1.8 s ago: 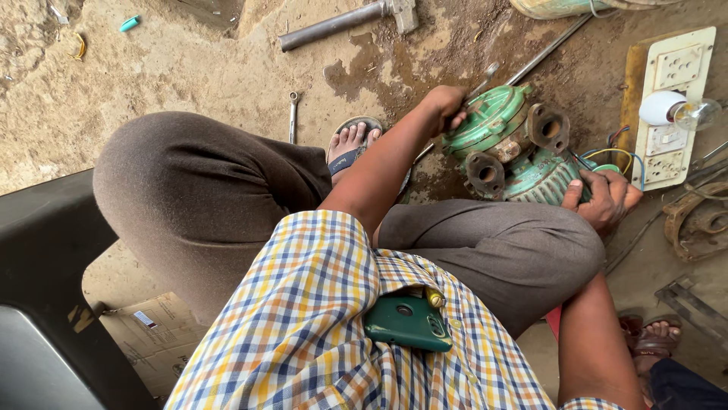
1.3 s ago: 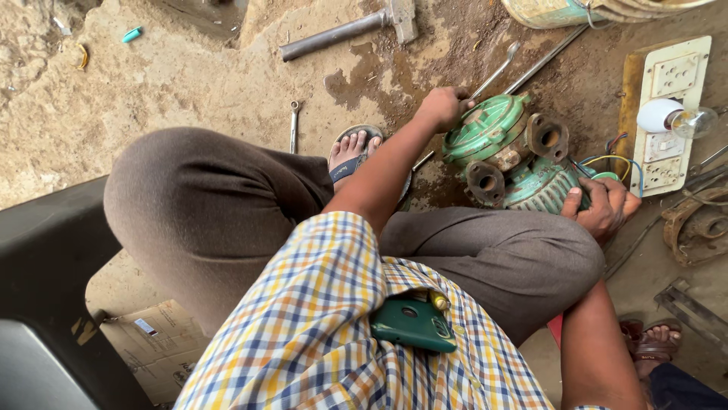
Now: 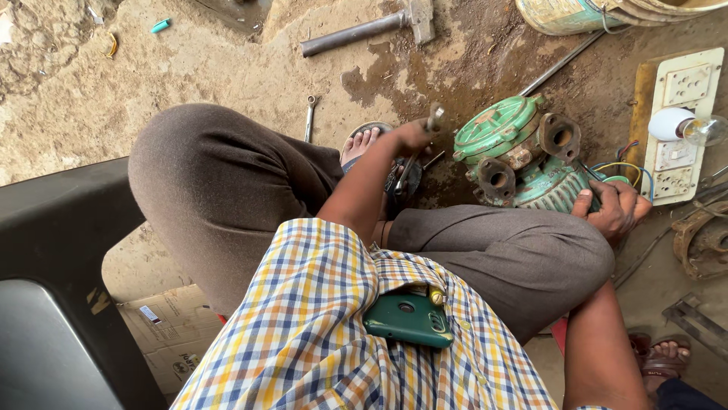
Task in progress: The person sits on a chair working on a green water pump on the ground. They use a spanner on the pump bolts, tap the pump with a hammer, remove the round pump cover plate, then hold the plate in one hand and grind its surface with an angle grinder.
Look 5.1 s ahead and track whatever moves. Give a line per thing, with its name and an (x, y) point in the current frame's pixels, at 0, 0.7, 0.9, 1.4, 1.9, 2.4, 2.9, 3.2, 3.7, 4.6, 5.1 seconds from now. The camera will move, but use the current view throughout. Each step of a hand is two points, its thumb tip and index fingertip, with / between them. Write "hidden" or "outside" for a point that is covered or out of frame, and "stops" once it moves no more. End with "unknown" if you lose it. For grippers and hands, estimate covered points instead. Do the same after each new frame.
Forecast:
long steel ring spanner: (428, 129) (437, 140) (436, 140) (484, 112) (474, 87) (436, 158) (425, 165) (417, 165) (475, 120) (419, 62) (419, 62)
left hand: (439, 139)/(451, 126) (444, 130)/(436, 138) (439, 131)/(427, 150) (472, 123)/(473, 130) (479, 100)/(469, 102) (442, 159)/(452, 141) (413, 169)/(436, 163) (397, 169)/(414, 166) (458, 131)/(470, 113) (447, 116)/(440, 118) (455, 143)/(459, 136)
right hand: (584, 199)/(588, 190) (585, 201)/(587, 194) (584, 200)/(587, 193) (582, 204)/(586, 199) (583, 207)/(587, 201) (581, 204)/(586, 197) (582, 208)/(586, 201) stops

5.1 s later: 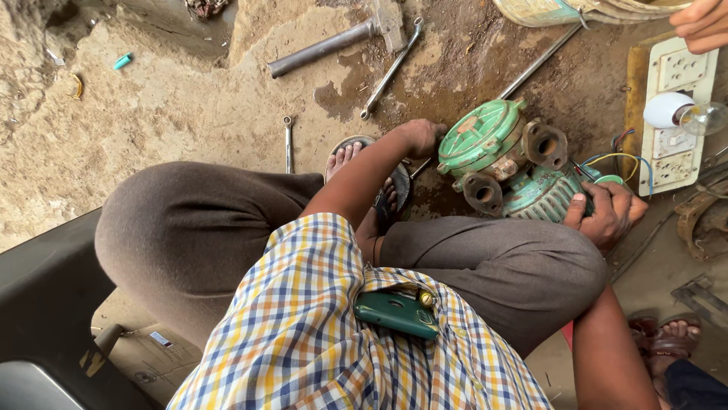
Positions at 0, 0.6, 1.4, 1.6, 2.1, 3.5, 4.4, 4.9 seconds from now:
metal-handled hammer: (338, 42) (338, 42) (338, 42) (338, 42) (338, 42) (338, 42) (338, 42) (354, 39)
left hand: (445, 138)/(450, 128) (446, 144)/(445, 146) (439, 141)/(440, 135) (435, 149)/(427, 157) (438, 141)/(438, 129) (431, 125)/(416, 139) (416, 129)/(394, 130) (338, 60)/(324, 39)
right hand: (578, 202)/(581, 193) (575, 205)/(579, 196) (573, 205)/(578, 195) (572, 205)/(578, 195) (567, 204)/(575, 193) (564, 201)/(572, 192) (563, 196)/(572, 189) (555, 192)/(563, 182)

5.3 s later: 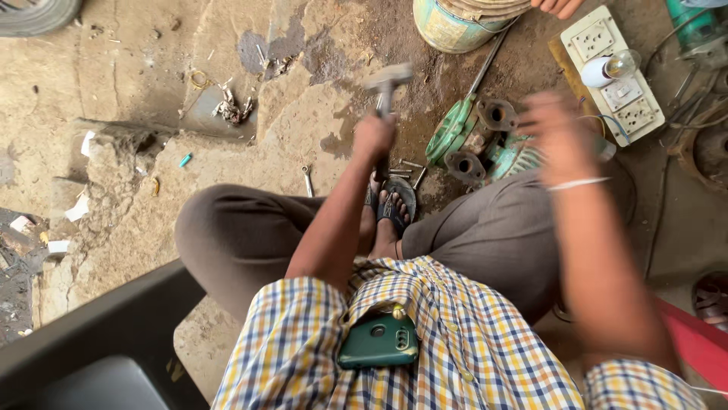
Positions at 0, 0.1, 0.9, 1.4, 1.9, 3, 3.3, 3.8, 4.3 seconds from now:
metal-handled hammer: (383, 110) (428, 120) (461, 167) (470, 172) (469, 167) (461, 155) (458, 156) (459, 165) (459, 165)
round green pump cover plate: (449, 131) (449, 131) (453, 124) (454, 124) (452, 120) (374, 34) (375, 48) (415, 73) (425, 83)
left hand: (394, 111)/(384, 121) (423, 122)/(419, 125) (449, 143)/(448, 115) (449, 147)/(448, 116) (450, 143)/(441, 113) (366, 41)/(351, 29) (345, 33)/(339, 24) (326, 47)/(386, 37) (323, 73)/(390, 53)
right hand: (536, 109)/(524, 109) (449, 126)/(438, 133) (449, 164)/(449, 171) (453, 166)/(450, 174) (456, 165)/(453, 172) (444, 147)/(473, 147) (482, 126)/(504, 126) (505, 78)/(464, 68) (502, 86)/(477, 81)

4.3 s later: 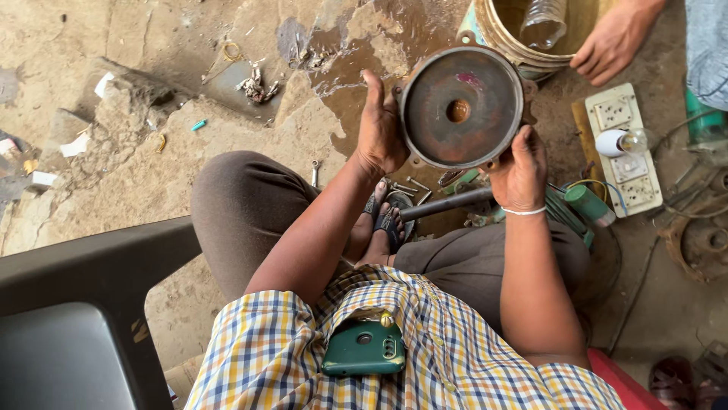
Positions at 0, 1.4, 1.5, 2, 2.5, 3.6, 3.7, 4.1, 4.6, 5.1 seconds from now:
round green pump cover plate: (461, 108) (319, 64) (317, 68) (325, 66) (330, 77) (301, 60) (297, 59) (295, 61) (293, 62) (298, 69)
green angle grinder: (708, 121) (708, 121) (708, 121) (708, 121) (708, 121) hidden hidden hidden outside outside
left hand: (361, 74)/(428, 73) (217, 81)/(306, 6) (204, 84)/(284, 5) (198, 67)/(271, 22) (222, 69)/(279, 46) (198, 57)/(264, 15) (193, 53)/(261, 7) (190, 53)/(268, 5) (185, 50)/(259, 9) (191, 53)/(265, 13)
right hand: (527, 131)/(503, 120) (609, 173)/(581, 153) (717, 212)/(671, 174) (690, 191)/(653, 167) (704, 196)/(667, 172) outside/(720, 239) outside outside outside outside

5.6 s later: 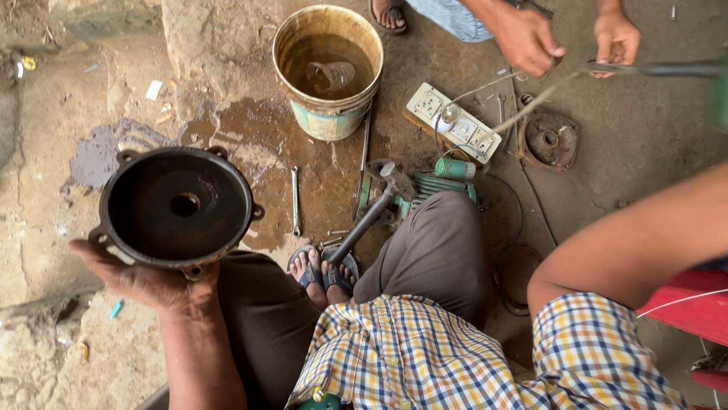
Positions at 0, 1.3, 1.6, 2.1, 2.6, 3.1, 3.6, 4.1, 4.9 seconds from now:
round green pump cover plate: (179, 206) (190, 217) (182, 223) (194, 168) (185, 172) (175, 171) (142, 199) (137, 207) (237, 207)
green angle grinder: (718, 91) (366, 168) (355, 170) (374, 160) (376, 161) (370, 166) (350, 168) (358, 158) (366, 151)
left hand: (73, 250)/(131, 182) (95, 273)/(138, 220) (87, 278)/(137, 217) (227, 213)/(170, 159) (213, 197)/(172, 161) (206, 195)/(159, 165) (171, 212)/(142, 191) (158, 209)/(140, 186) (253, 202)/(227, 179)
right hand: outside/(697, 46) (371, 151)/(347, 144) (362, 155)/(339, 156) (381, 144)/(359, 140) (381, 144)/(364, 141) (373, 147)/(353, 149) (370, 144)/(331, 158) (378, 130)/(339, 143) (382, 125)/(352, 139)

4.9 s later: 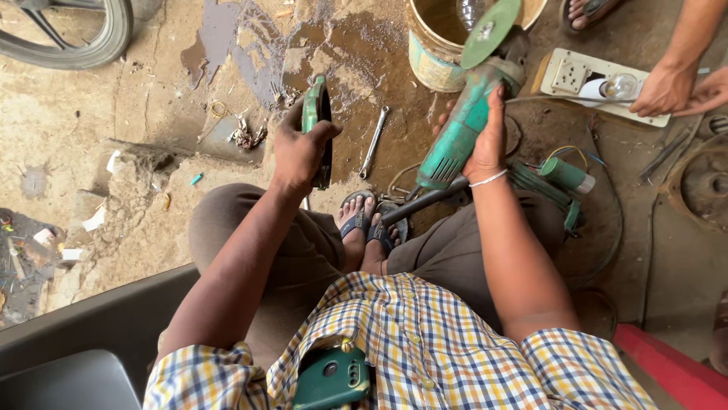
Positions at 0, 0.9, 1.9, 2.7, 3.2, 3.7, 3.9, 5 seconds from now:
round green pump cover plate: (317, 128) (366, 140) (380, 153) (406, 149) (413, 144) (418, 137) stops
green angle grinder: (471, 114) (407, 116) (425, 119) (451, 113) (461, 103) (465, 99) (471, 95) (462, 102)
left hand: (333, 128)/(317, 95) (393, 156)/(357, 124) (410, 156)/(375, 141) (436, 152)/(391, 128) (448, 137)/(401, 123) (451, 132)/(408, 119) (453, 131)/(414, 124) (452, 130)/(408, 126)
right hand: (503, 88)/(461, 93) (438, 96)/(402, 89) (454, 99)/(407, 106) (483, 91)/(438, 87) (494, 80)/(451, 81) (499, 74)/(456, 72) (500, 75)/(458, 73) (493, 75)/(454, 73)

